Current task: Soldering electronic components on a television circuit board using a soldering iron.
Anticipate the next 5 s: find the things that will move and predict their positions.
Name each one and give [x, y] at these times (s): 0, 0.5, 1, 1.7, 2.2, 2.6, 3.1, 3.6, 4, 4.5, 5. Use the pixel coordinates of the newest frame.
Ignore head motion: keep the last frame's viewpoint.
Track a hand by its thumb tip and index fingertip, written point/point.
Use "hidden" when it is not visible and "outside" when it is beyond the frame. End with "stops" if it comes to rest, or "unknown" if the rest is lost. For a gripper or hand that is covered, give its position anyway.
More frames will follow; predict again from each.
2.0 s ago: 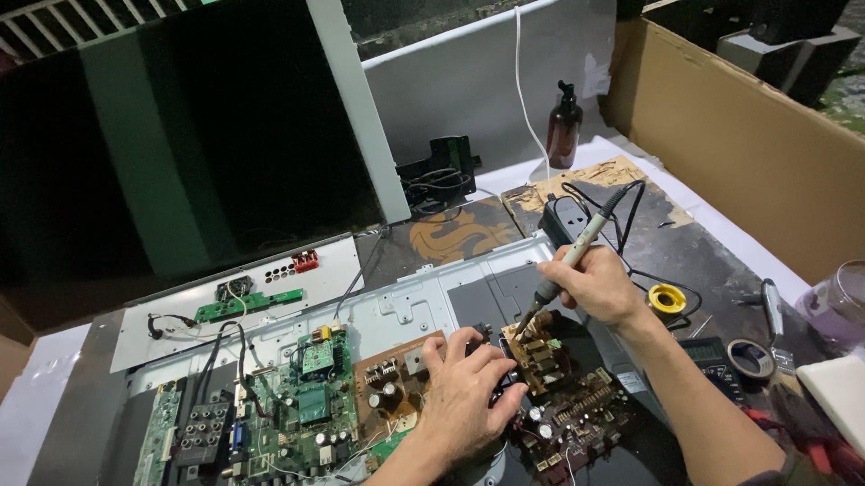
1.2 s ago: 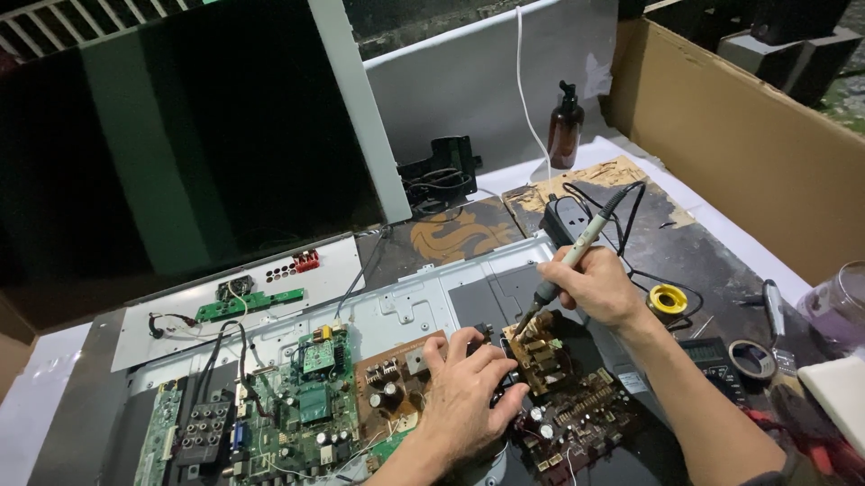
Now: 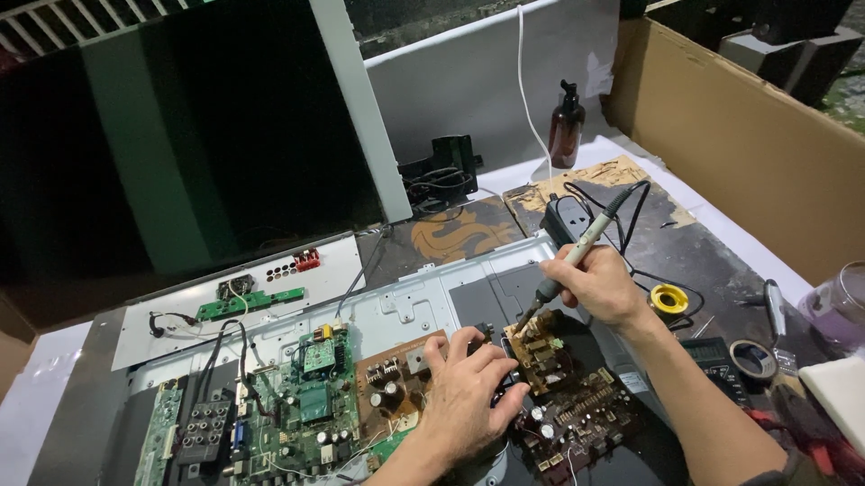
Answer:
grey soldering iron: [573, 258] [573, 258] [573, 258] [575, 256] [576, 255] [574, 257] [576, 256] [580, 254] [582, 258] [558, 273] [568, 272]
left hand: [525, 390]/[512, 369] [526, 390]/[512, 369] [524, 390]/[512, 369] [524, 389]/[512, 369] [524, 388]/[511, 368] [525, 389]/[511, 369] [525, 389]/[512, 368] [524, 387]/[511, 369] [495, 351]/[497, 341] [483, 379]/[477, 372] [477, 378]/[471, 379]
right hand: [544, 262]/[554, 281] [543, 265]/[553, 283] [542, 264]/[550, 282] [545, 261]/[554, 279] [545, 261]/[555, 280] [543, 263]/[552, 283] [545, 264]/[555, 283] [549, 259]/[555, 277] [551, 267]/[559, 284] [524, 294]/[524, 301] [538, 287]/[541, 300]

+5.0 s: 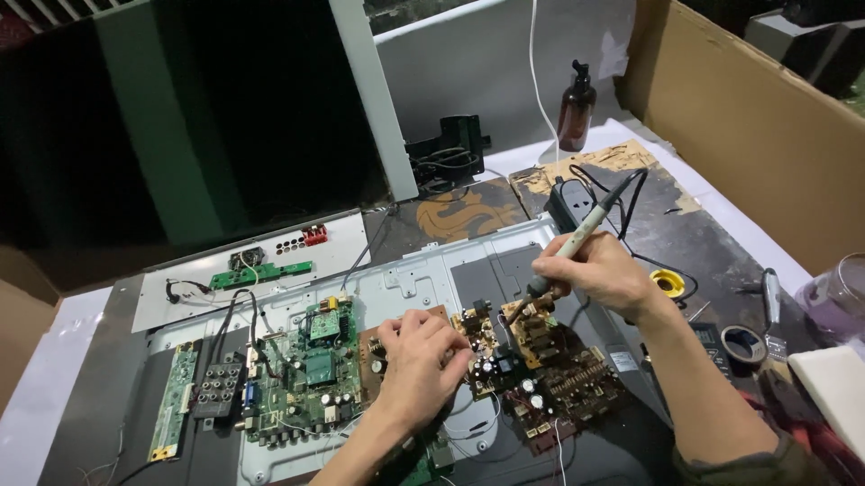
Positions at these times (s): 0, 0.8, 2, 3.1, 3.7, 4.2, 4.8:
grey soldering iron: [565, 252] [534, 275] [542, 270] stops
left hand: [473, 351]/[467, 352] [466, 369]/[447, 370] [477, 368]/[467, 347] [481, 362]/[463, 364] [478, 361]/[470, 366] stops
right hand: [536, 267]/[538, 279] [501, 307]/[499, 313] [511, 296]/[512, 303] stops

